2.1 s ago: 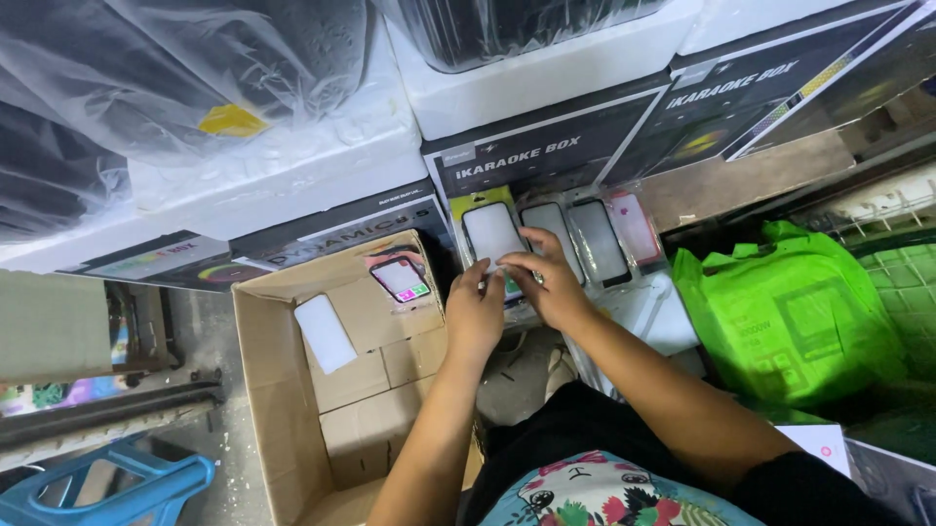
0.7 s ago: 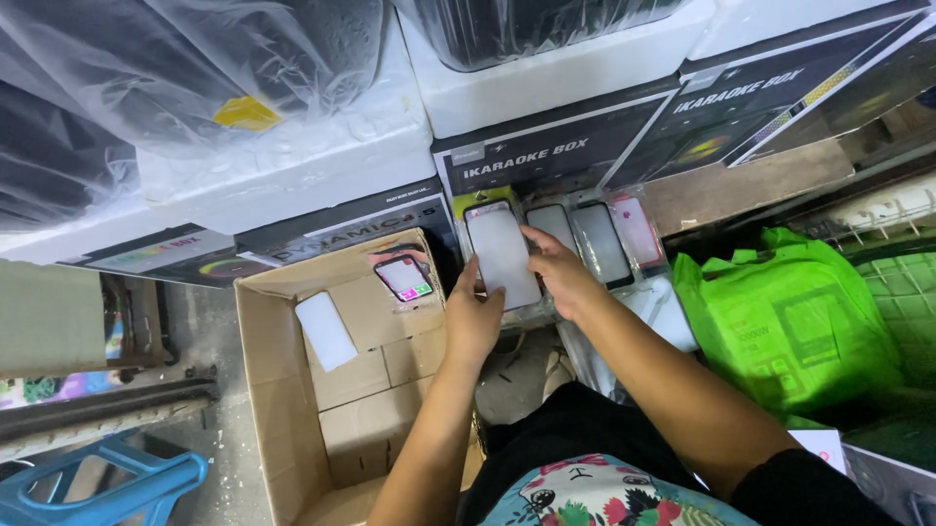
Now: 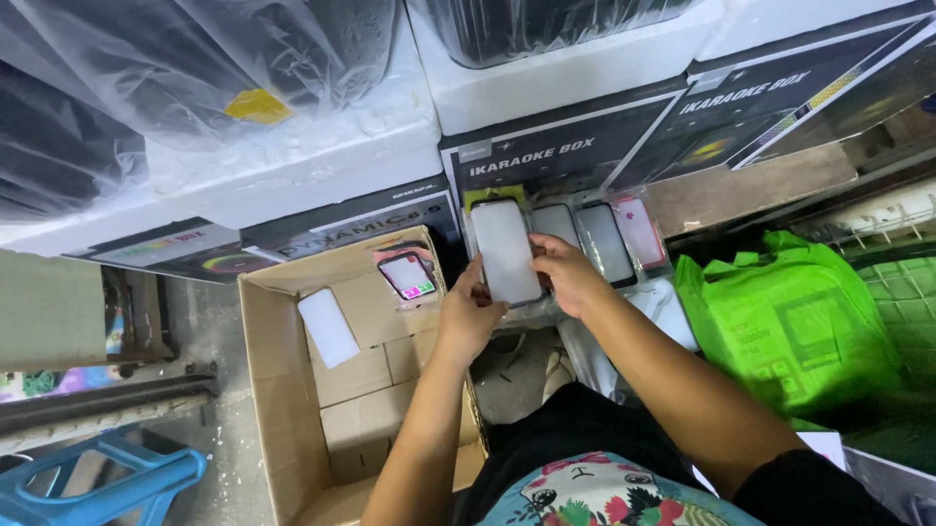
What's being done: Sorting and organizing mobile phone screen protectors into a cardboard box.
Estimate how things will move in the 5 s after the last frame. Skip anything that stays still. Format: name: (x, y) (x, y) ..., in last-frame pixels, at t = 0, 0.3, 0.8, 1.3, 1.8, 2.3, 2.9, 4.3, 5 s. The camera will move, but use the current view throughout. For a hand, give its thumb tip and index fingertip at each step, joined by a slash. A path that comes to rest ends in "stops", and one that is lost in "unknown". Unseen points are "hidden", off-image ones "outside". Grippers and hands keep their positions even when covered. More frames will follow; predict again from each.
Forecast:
white foam sheet: (506, 253) (507, 251) (502, 244) (377, 286) (323, 327) (318, 323) (315, 320) (322, 321) (322, 321)
left hand: (507, 309)/(477, 256) (506, 307)/(481, 258) (501, 304)/(475, 257) (392, 349)/(365, 312) (346, 371)/(322, 349) (339, 353)/(311, 341) (337, 357)/(317, 347) (418, 307)/(405, 287) (481, 280)/(478, 265)
right hand: (531, 262)/(523, 236) (531, 260)/(525, 238) (527, 259)/(519, 235) (406, 299)/(409, 280) (358, 337)/(347, 318) (358, 328)/(353, 314) (348, 332)/(342, 315) (502, 291)/(500, 280) (530, 258)/(539, 244)

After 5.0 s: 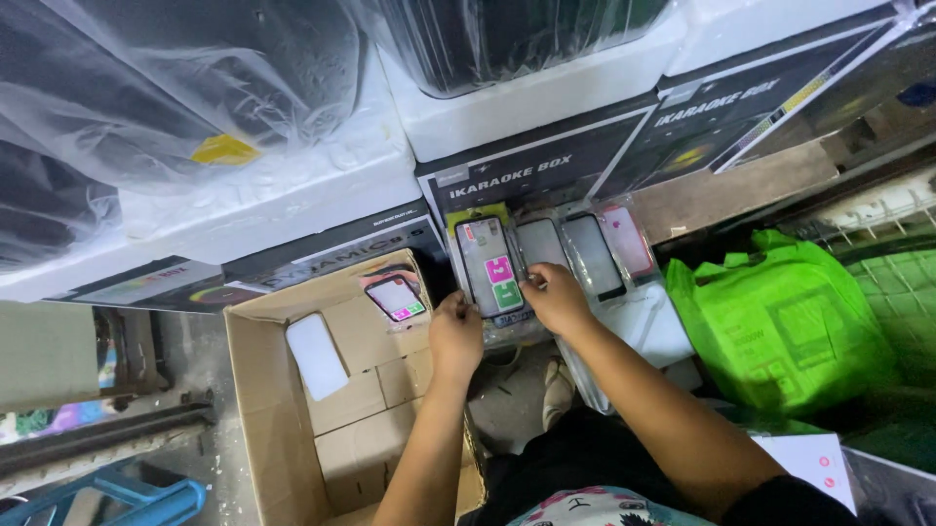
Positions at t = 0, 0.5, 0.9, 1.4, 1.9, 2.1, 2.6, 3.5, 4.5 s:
screen protector pack with yellow header: (490, 266) (493, 266) (473, 280) (432, 317) (391, 330) (353, 341) (383, 328) (407, 313) (415, 323)
left hand: (474, 309)/(470, 294) (475, 309)/(467, 291) (454, 329)/(445, 307) (418, 372)/(410, 349) (385, 380)/(373, 363) (353, 387)/(343, 375) (373, 357)/(361, 352) (395, 332)/(370, 316) (396, 333)/(386, 332)
right hand: (522, 284)/(531, 269) (523, 283)/(524, 269) (505, 301)/(506, 285) (469, 332)/(468, 314) (425, 352)/(427, 331) (385, 367)/(390, 338) (396, 353)/(409, 329) (390, 354)/(416, 320) (412, 366)/(421, 354)

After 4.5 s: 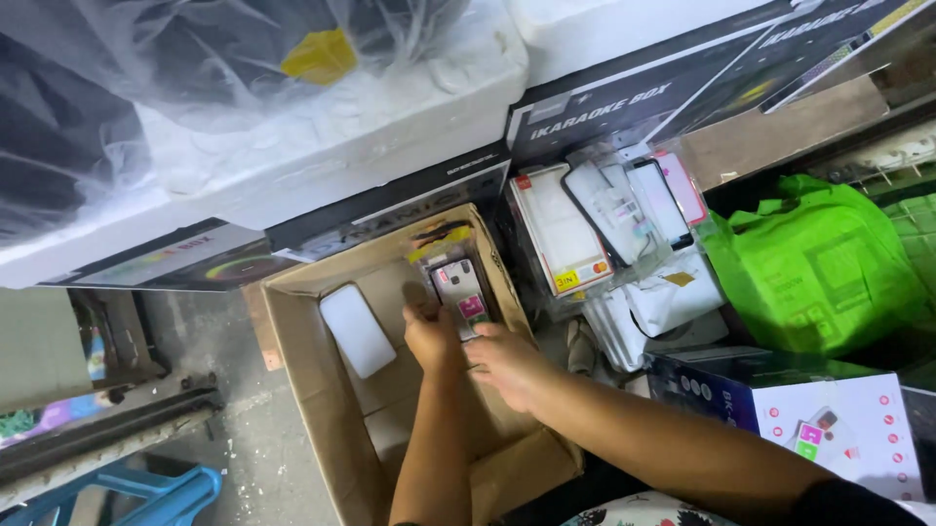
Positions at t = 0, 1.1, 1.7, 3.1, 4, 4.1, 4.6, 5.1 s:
screen protector pack with yellow header: (461, 297) (457, 291) (449, 287) (498, 309) stops
black-framed screen protector with barcode label: (605, 212) (605, 212) (605, 212) (608, 222) (608, 215) (604, 219) (579, 231) hidden
clear plastic packaging sleeve: (622, 209) (622, 209) (622, 209) (634, 207) (625, 221) (623, 222) (597, 221) (591, 229)
left hand: (443, 309)/(430, 309) (447, 313)/(438, 303) (437, 297)/(414, 303) (623, 247)/(592, 231) (616, 256)/(584, 235) (614, 260)/(585, 238) (620, 251)/(577, 228) (589, 254)/(547, 232)
right hand: (472, 343)/(472, 329) (465, 301)/(463, 295) (463, 313)/(475, 301) (643, 238)/(657, 205) (620, 238)/(644, 190) (618, 234)/(641, 190) (602, 238)/(614, 206) (605, 238)/(601, 220)

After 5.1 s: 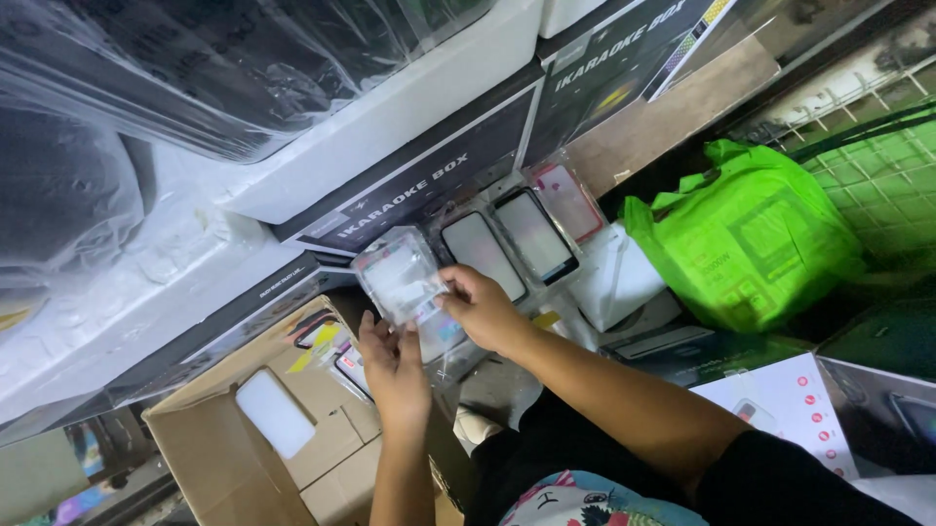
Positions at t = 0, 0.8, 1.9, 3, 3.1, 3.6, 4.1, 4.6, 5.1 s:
clear plastic packaging sleeve: (414, 298) (419, 320) (422, 324) (482, 295) (485, 286) (444, 325) hidden hidden hidden
white foam sheet: (534, 234) (534, 234) (527, 238) (567, 215) (537, 232) (436, 318) (368, 430) (325, 498) (274, 509)
screen protector pack with green and blue ends: (535, 237) (535, 237) (528, 242) (566, 220) (538, 237) (437, 325) (362, 444) (318, 520) outside
left hand: (408, 327)/(371, 309) (399, 345)/(375, 327) (403, 349)/(381, 331) (465, 305)/(455, 282) (470, 305)/(461, 283) (419, 333)/(419, 319) (338, 445)/(353, 412) outside/(316, 492) outside/(289, 519)
right hand: (436, 301)/(434, 281) (538, 260)/(564, 236) (531, 266)/(552, 248) (580, 235)/(573, 224) (562, 251)/(558, 239) (457, 337)/(464, 305) (387, 507)/(339, 473) outside outside

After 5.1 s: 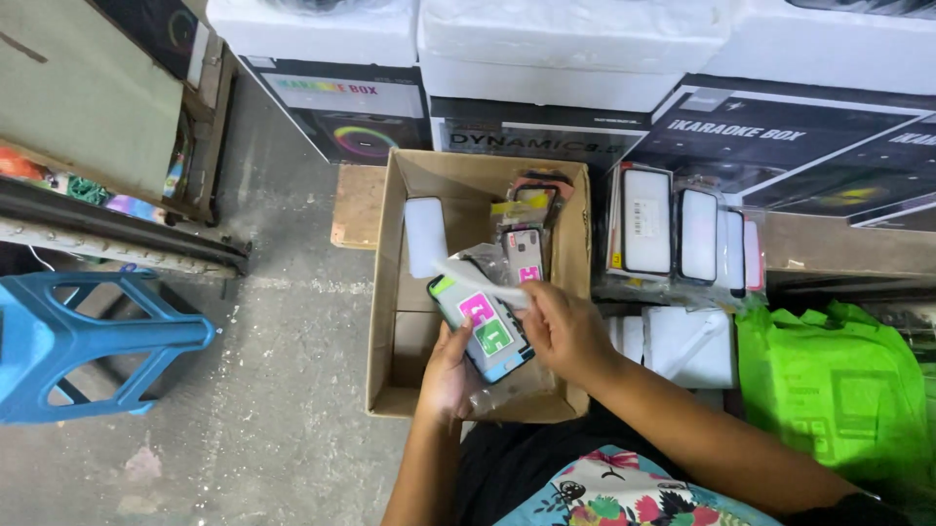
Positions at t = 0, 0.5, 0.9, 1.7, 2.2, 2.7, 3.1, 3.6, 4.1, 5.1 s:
screen protector pack with yellow header: (525, 260) (525, 260) (525, 260) (517, 256) (531, 220) (537, 199) (544, 204) (546, 209) (508, 237) (534, 232)
screen protector pack with pink header: (535, 200) (535, 200) (535, 200) (535, 200) (548, 202) (560, 205) (559, 218) (557, 231) hidden hidden
white foam sheet: (480, 283) (431, 217) (430, 232) stops
screen protector pack with green and blue ends: (481, 321) (434, 337) (428, 340) (440, 324) (468, 285) (502, 232) (512, 230) (508, 241) (508, 280) (526, 251)
left hand: (467, 318)/(476, 301) (414, 328)/(420, 314) (410, 326)/(418, 312) (426, 304)/(432, 294) (457, 268)/(464, 260) (501, 217)/(502, 206) (511, 210)/(516, 202) (508, 215)/(508, 216) (508, 260)/(497, 263) (527, 243)/(504, 230)
right hand: (527, 315)/(522, 290) (445, 239)/(438, 220) (442, 261)/(438, 245) (522, 267)/(552, 241) (531, 223)/(550, 211) (537, 215)/(572, 206) (534, 219)/(562, 205) (531, 239)/(546, 233) (546, 256)/(542, 265) (529, 253)/(553, 231)

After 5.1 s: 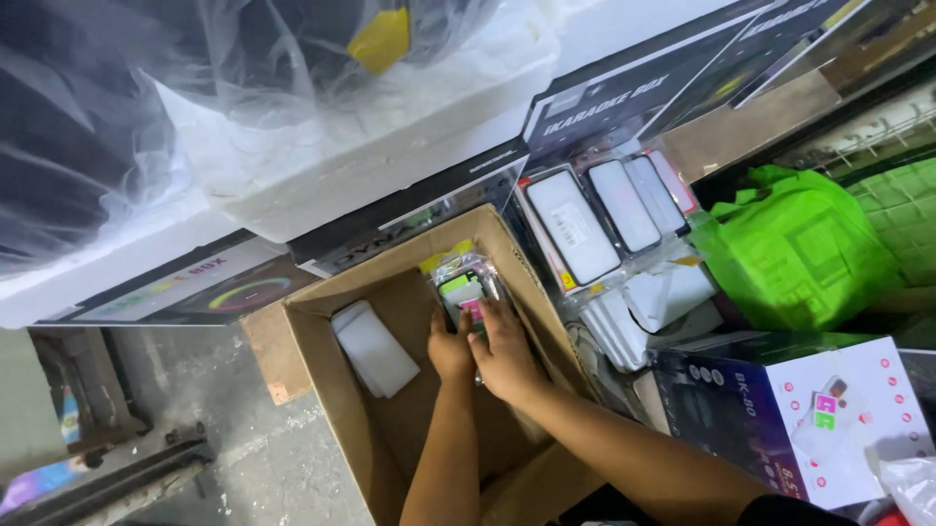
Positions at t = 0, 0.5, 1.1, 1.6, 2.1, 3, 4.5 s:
white foam sheet: (623, 206) (623, 206) (623, 206) (623, 206) (626, 198) (633, 188) (633, 209)
left hand: (468, 311)/(438, 307) (473, 301)/(454, 292) (709, 251)/(679, 218) (670, 211)/(636, 197) (664, 207)/(630, 199) (673, 217)/(643, 201) (661, 235)/(626, 216)
right hand: (475, 336)/(484, 299) (599, 340)/(588, 327) (684, 215)/(676, 201) (674, 229)/(649, 200) (671, 236)/(649, 206) (672, 225)/(668, 212) (663, 200)/(645, 179)

